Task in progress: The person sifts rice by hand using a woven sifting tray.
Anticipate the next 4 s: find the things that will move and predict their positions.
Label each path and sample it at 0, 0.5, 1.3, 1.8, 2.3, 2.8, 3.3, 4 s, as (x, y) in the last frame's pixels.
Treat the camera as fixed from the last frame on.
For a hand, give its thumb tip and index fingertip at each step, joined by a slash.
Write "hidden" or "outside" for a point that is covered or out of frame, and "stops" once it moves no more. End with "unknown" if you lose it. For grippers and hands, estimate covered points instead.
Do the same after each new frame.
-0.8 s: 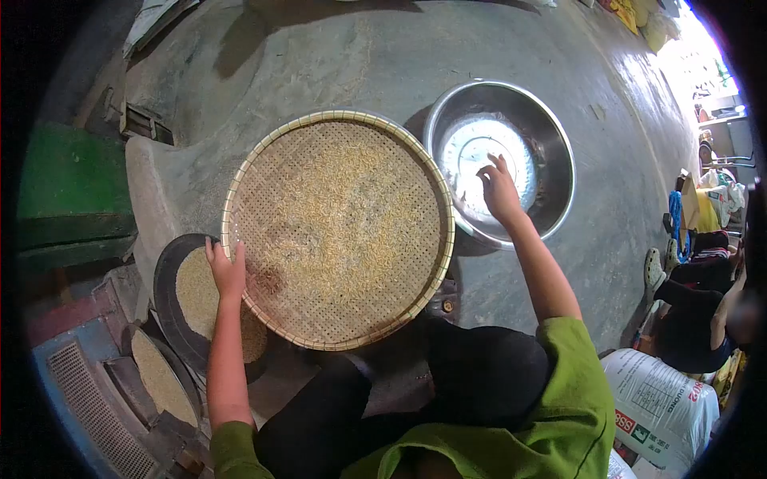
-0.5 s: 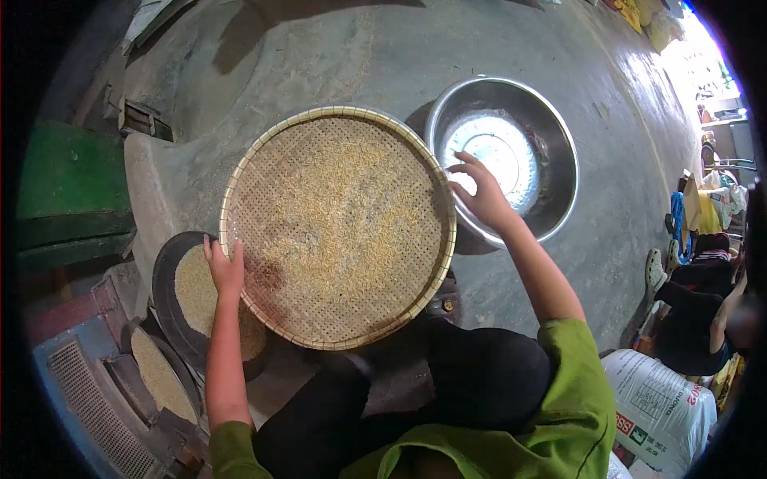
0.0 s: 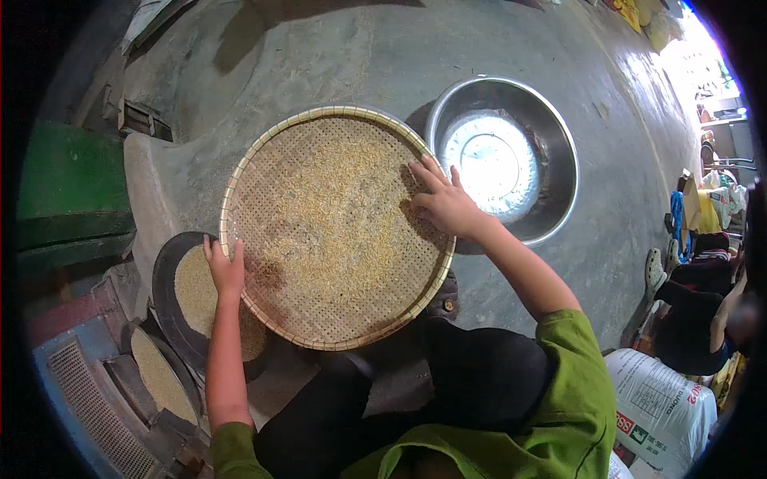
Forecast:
right hand: (424, 214)/(420, 207) (427, 209)/(429, 203) (484, 182)/(489, 183) (461, 177)/(460, 174) (423, 213)/(419, 205) (418, 213)/(415, 209) (437, 201)/(437, 196) (485, 175)/(486, 170)

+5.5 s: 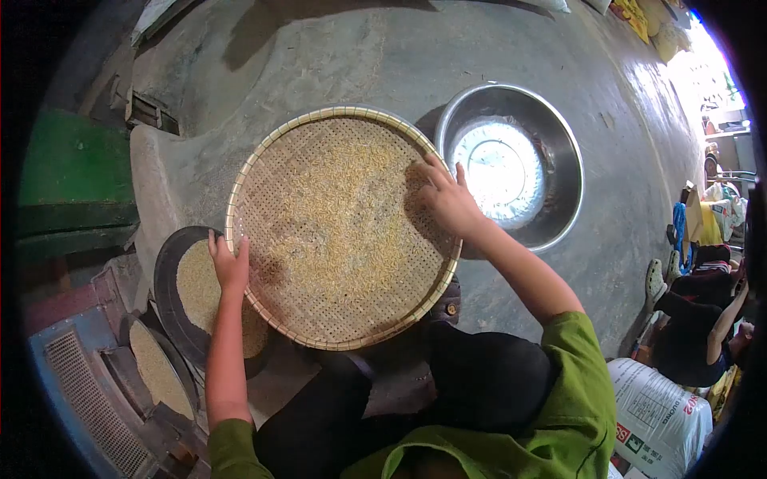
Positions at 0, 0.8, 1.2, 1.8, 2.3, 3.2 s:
right hand: (427, 203)/(427, 197) (418, 204)/(412, 199) (436, 192)/(431, 187) (471, 185)/(470, 177) (421, 205)/(425, 195) (479, 187)/(478, 181)

